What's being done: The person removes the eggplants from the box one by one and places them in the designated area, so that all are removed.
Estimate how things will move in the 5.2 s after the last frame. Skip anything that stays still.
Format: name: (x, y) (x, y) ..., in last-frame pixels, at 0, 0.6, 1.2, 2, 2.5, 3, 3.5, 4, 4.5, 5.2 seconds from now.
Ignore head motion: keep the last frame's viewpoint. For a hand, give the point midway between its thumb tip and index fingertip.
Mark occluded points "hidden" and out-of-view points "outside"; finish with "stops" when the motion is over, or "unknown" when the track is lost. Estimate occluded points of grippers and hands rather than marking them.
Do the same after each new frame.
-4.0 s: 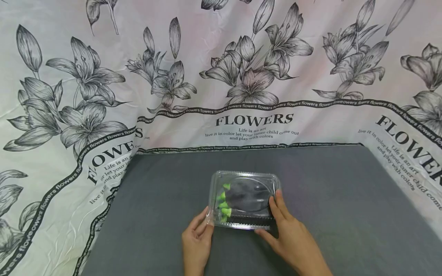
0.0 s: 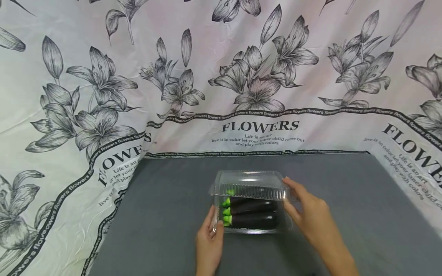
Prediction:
right hand: (286, 189) (289, 174) (286, 165) (286, 155) (285, 152) (283, 152) (282, 156) (281, 159) (279, 160) (277, 165)

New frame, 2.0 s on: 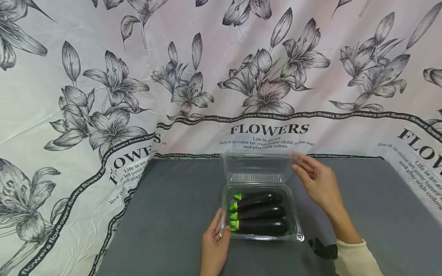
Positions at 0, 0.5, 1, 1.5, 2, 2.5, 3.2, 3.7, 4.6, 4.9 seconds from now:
right hand: (295, 158) (294, 155) (292, 156) (291, 159) (290, 162) (287, 164) (286, 168) (285, 170) (293, 165) (290, 166)

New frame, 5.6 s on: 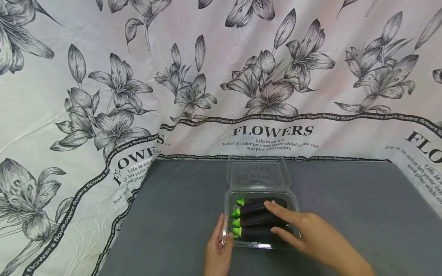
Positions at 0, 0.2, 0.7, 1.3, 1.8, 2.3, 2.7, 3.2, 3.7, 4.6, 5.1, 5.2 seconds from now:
dark purple eggplant with green stem: (261, 234) (261, 234) (261, 234) (260, 233) (259, 231) (261, 224) (266, 215) (276, 208) (285, 197) (304, 190) (308, 190) (308, 190)
right hand: (271, 217) (270, 226) (271, 232) (271, 235) (271, 235) (274, 228) (284, 221) (292, 214) (300, 206) (313, 196) stops

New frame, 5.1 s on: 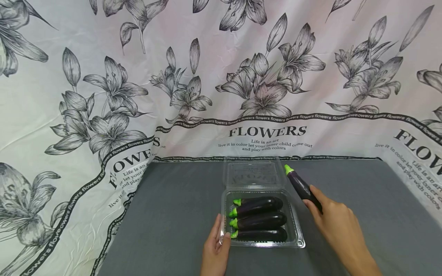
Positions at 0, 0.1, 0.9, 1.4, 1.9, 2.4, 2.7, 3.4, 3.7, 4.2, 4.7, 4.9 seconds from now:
right hand: (309, 193) (310, 193) (310, 194) (309, 193) (306, 194) (302, 195) (302, 195) (303, 193) (303, 190) (281, 196) (269, 217) (268, 218)

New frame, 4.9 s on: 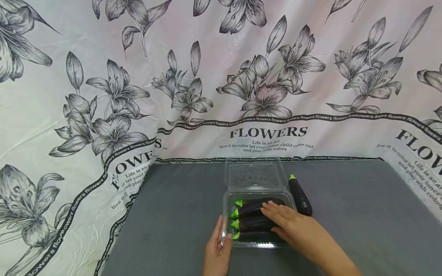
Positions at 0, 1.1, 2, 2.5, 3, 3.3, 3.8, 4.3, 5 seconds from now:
dark purple eggplant with green stem: (260, 222) (259, 222) (261, 216) (265, 207) (275, 198) (279, 194) (287, 190) (297, 186) (310, 185)
right hand: (270, 219) (271, 223) (276, 218) (279, 210) (290, 203) (293, 200) (298, 197) (307, 192) (318, 190)

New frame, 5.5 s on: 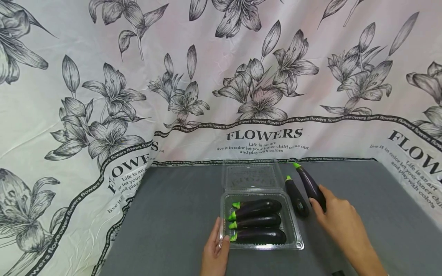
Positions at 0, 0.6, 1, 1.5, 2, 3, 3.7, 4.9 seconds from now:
right hand: (319, 192) (322, 195) (322, 198) (321, 197) (319, 196) (319, 197) (314, 189) (276, 203)

